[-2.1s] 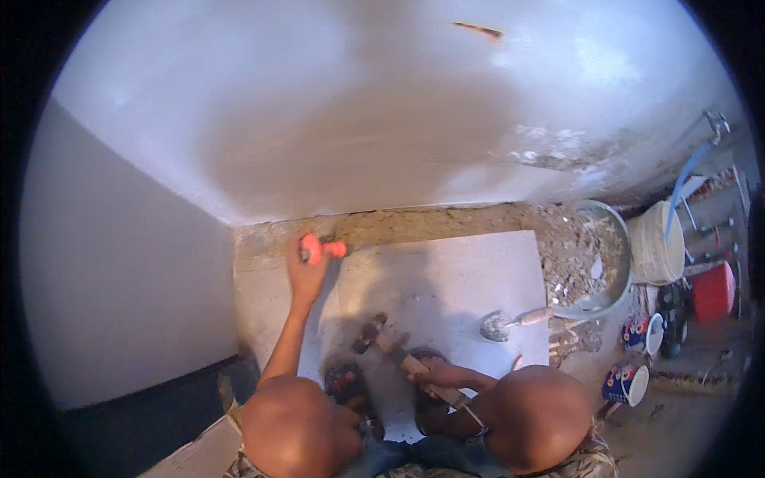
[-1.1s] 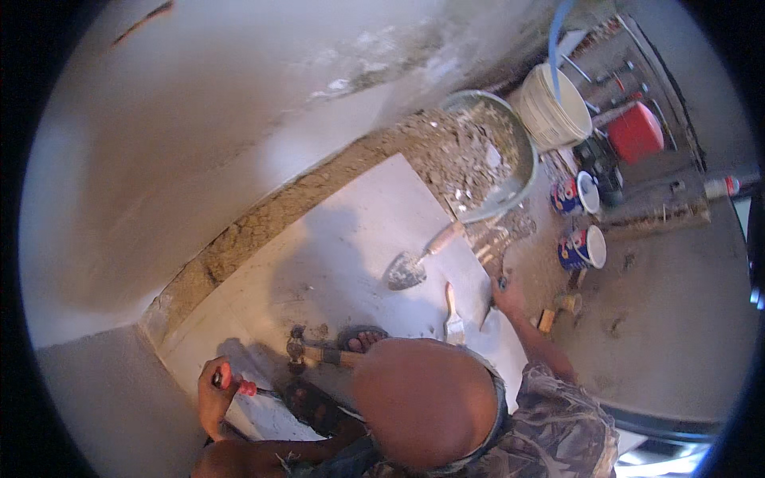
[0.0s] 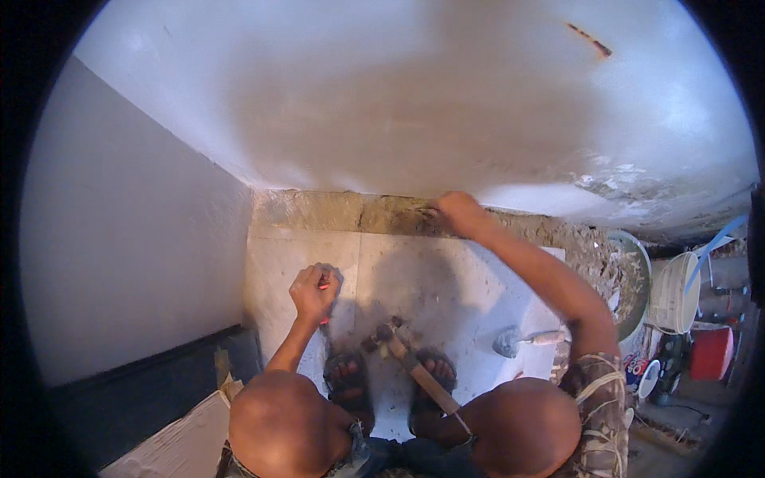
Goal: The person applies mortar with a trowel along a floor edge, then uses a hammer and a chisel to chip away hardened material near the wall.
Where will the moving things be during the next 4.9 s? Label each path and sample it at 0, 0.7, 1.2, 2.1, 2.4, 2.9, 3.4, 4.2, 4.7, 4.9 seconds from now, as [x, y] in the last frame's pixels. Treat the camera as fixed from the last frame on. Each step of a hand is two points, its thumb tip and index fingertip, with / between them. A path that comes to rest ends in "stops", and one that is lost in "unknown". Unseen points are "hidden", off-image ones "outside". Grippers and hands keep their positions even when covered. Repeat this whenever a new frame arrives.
green-handled putty knife: [432, 213] [404, 213] [417, 207] [382, 209] [399, 206] [389, 207] [365, 211] [363, 210] [421, 212] [375, 215]
right hand: [434, 214]/[431, 207] [406, 219]/[404, 213] [422, 214]/[422, 208] [394, 207]/[393, 205] [417, 207]/[415, 205] [399, 203]/[400, 198] [380, 210]/[379, 207] [383, 209]/[381, 206] [440, 220]/[439, 219] [398, 220]/[399, 218]

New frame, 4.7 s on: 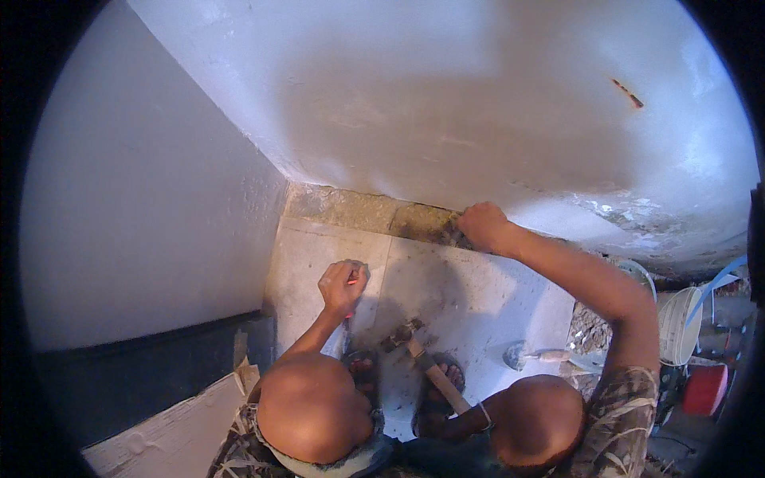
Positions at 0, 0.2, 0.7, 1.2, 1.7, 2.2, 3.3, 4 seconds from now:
green-handled putty knife: [460, 223] [418, 222] [423, 223] [410, 223] [409, 217] [415, 219] [408, 220] [503, 237]
right hand: [472, 233]/[471, 232] [433, 228]/[433, 227] [441, 228]/[440, 229] [423, 222]/[422, 221] [419, 219]/[417, 218] [424, 223]/[426, 221] [420, 222]/[417, 219] [512, 242]/[513, 242]

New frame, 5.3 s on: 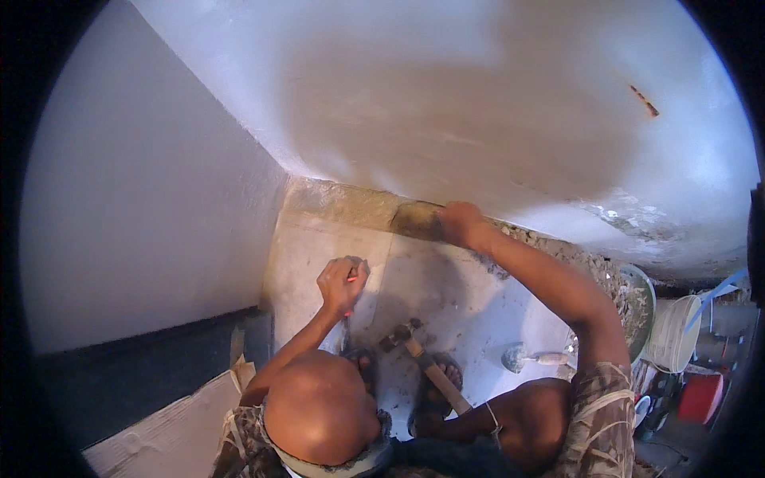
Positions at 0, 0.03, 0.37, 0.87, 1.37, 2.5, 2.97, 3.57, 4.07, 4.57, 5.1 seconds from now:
green-handled putty knife: [439, 220] [431, 218] [474, 226] [434, 216] [418, 213] [405, 214] [416, 218] [504, 230] [530, 249] [521, 238] [468, 237]
right hand: [445, 228]/[447, 224] [439, 226]/[442, 222] [476, 233]/[476, 229] [434, 227]/[435, 224] [425, 221]/[424, 216] [417, 222]/[416, 216] [424, 225]/[422, 219] [512, 232]/[514, 229] [527, 259]/[529, 252] [515, 248]/[505, 232] [481, 245]/[477, 234]

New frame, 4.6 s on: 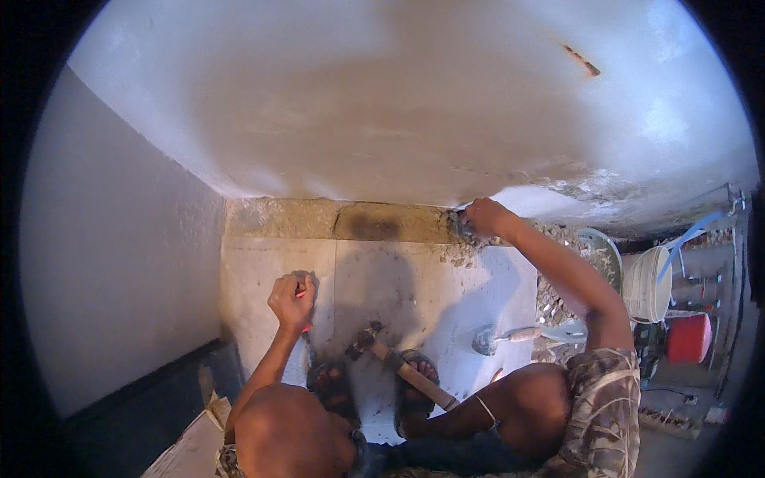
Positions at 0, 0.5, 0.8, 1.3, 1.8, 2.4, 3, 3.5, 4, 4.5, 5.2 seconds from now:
green-handled putty knife: [465, 221] [410, 230] [440, 227] [460, 216] [492, 235] [491, 222] [546, 245] [521, 230] [433, 221] [524, 236] [531, 241]
right hand: [461, 232]/[448, 219] [425, 236]/[419, 225] [442, 233]/[444, 228] [472, 220]/[474, 209] [498, 243]/[485, 229] [500, 234]/[494, 216] [545, 252]/[542, 239] [522, 240]/[527, 228] [442, 229]/[440, 217] [526, 241]/[529, 233] [536, 248]/[530, 236]

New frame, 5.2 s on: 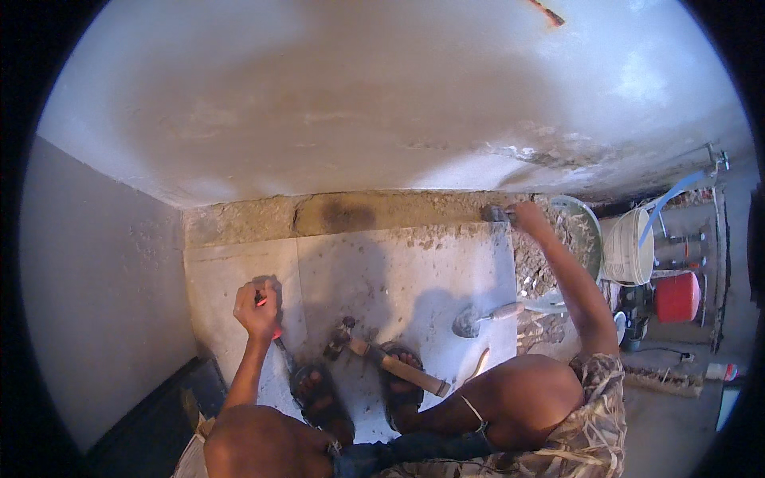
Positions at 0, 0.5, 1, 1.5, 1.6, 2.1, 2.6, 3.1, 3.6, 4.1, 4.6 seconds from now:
chisel with orange hand guard: [275, 333] [274, 333] [274, 334] [272, 335] [276, 332] [273, 333] [273, 335] [264, 335] [258, 333] [242, 286] [368, 199]
green-handled putty knife: [501, 214] [417, 240] [496, 211] [378, 217] [448, 212] [424, 201] [461, 203] [509, 212] [489, 207] [543, 234] [449, 286]
left hand: [267, 283]/[264, 290] [264, 283]/[262, 289] [265, 283]/[262, 290] [265, 286]/[263, 293] [265, 287]/[263, 294] [264, 286]/[261, 291] [264, 284]/[260, 290] [260, 314]/[226, 303] [252, 311]/[251, 318] [243, 275]/[236, 258] [374, 211]/[374, 203]
right hand: [507, 220]/[499, 209] [427, 244]/[415, 228] [498, 216]/[497, 203] [396, 230]/[383, 210] [450, 231]/[439, 213] [424, 216]/[421, 204] [469, 210]/[465, 199] [507, 218]/[508, 208] [463, 218]/[460, 206] [524, 240]/[526, 233] [451, 301]/[450, 289]

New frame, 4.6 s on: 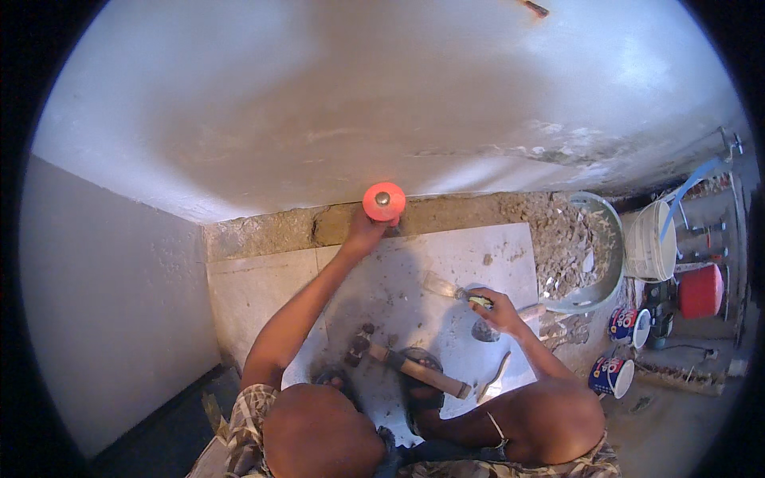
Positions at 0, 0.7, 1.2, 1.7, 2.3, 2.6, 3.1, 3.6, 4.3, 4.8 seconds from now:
chisel with orange hand guard: [386, 207] [397, 215] [389, 208] [392, 204] [398, 206] [403, 212] [401, 215] [394, 216] [389, 211] [393, 207]
wooden-handled ball-peen hammer: [402, 363] [402, 363] [398, 363] [459, 284] [542, 195] [455, 242] [549, 209] [540, 201] [556, 199] [462, 224]
left hand: [393, 219]/[392, 211] [404, 222]/[399, 212] [396, 215]/[391, 212] [399, 214]/[396, 207] [403, 219]/[400, 208] [410, 224]/[408, 208] [402, 227]/[401, 210] [396, 228]/[395, 212] [391, 223]/[388, 207] [395, 222]/[393, 206]
right hand: [473, 306]/[472, 294] [522, 329]/[521, 305] [404, 376]/[404, 353] [455, 310]/[462, 280] [517, 224]/[536, 181] [468, 249]/[474, 228] [503, 233]/[513, 205] [497, 224]/[507, 201] [534, 216]/[534, 204] [462, 240]/[470, 215]

